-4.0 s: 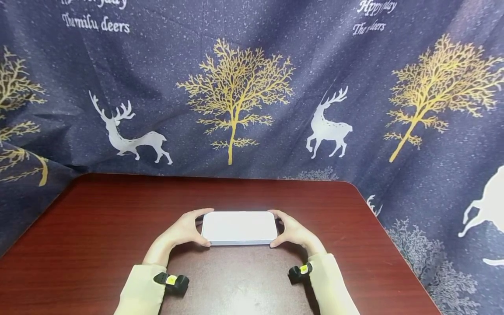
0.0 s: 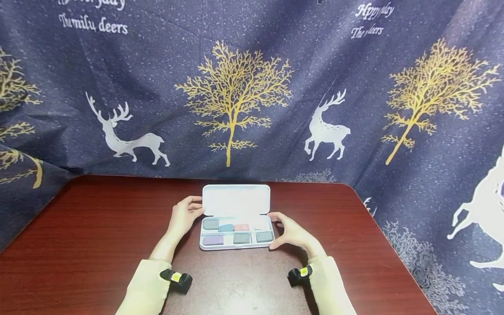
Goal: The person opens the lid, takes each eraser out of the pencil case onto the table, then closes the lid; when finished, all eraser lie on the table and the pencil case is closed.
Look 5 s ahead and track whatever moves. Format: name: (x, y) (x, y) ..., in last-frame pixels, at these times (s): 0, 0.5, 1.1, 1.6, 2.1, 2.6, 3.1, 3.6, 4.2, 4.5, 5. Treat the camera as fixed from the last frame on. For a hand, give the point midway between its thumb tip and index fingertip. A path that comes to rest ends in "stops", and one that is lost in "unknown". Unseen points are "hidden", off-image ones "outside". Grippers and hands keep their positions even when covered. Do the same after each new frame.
left hand: (201, 204) (201, 206) (198, 206) (208, 219) (213, 229) stops

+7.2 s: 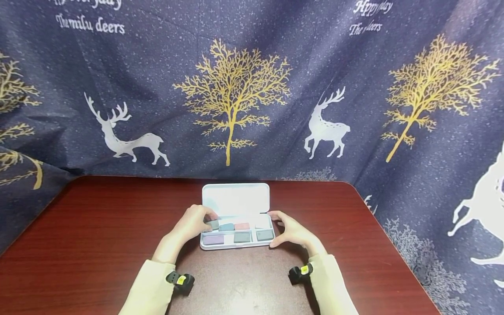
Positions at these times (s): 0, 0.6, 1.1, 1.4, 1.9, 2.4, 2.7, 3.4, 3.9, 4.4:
gray-green eraser: (212, 225) (212, 223) (197, 217) (191, 226) stops
left hand: (212, 225) (213, 222) (199, 215) (195, 224) (197, 224) (196, 223) (200, 216) (222, 225) (227, 228) (227, 228)

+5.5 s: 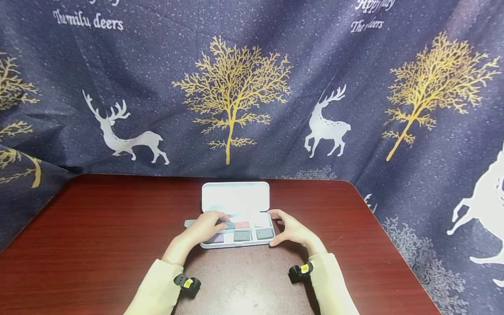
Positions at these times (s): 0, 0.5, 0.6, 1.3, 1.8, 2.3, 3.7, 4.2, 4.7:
blue eraser: (228, 225) (228, 224) (220, 217) (174, 219) (175, 225) (176, 225) hidden (175, 224) (175, 224)
left hand: (227, 225) (224, 223) (218, 217) (174, 219) (174, 224) (175, 223) (209, 210) (232, 222) (238, 224)

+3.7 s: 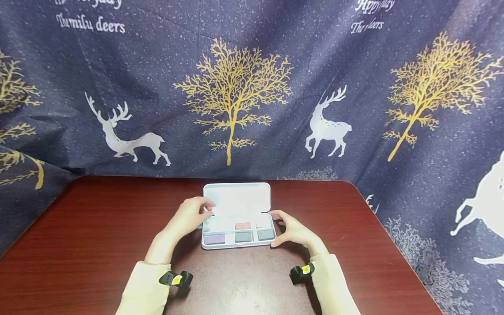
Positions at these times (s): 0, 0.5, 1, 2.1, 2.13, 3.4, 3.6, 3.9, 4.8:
pink eraser: (243, 226) (243, 226) (243, 226) (245, 224) (245, 225) (242, 224) (240, 224) (236, 225) (189, 217)
left hand: (211, 210) (233, 223) (239, 225) (242, 225) (242, 225) (242, 224) (241, 223) (236, 223) (187, 217)

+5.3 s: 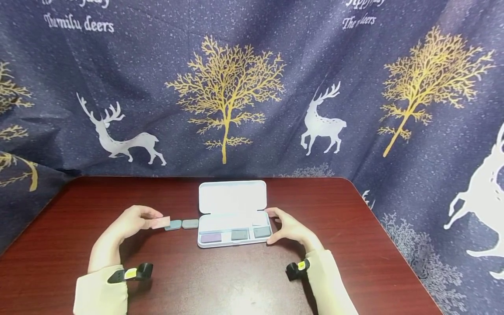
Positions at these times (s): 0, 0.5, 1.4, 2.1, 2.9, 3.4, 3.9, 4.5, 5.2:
left hand: (156, 222) (147, 225) (153, 223) (153, 220) (161, 212) (194, 207) (229, 213) (254, 219) (261, 220)

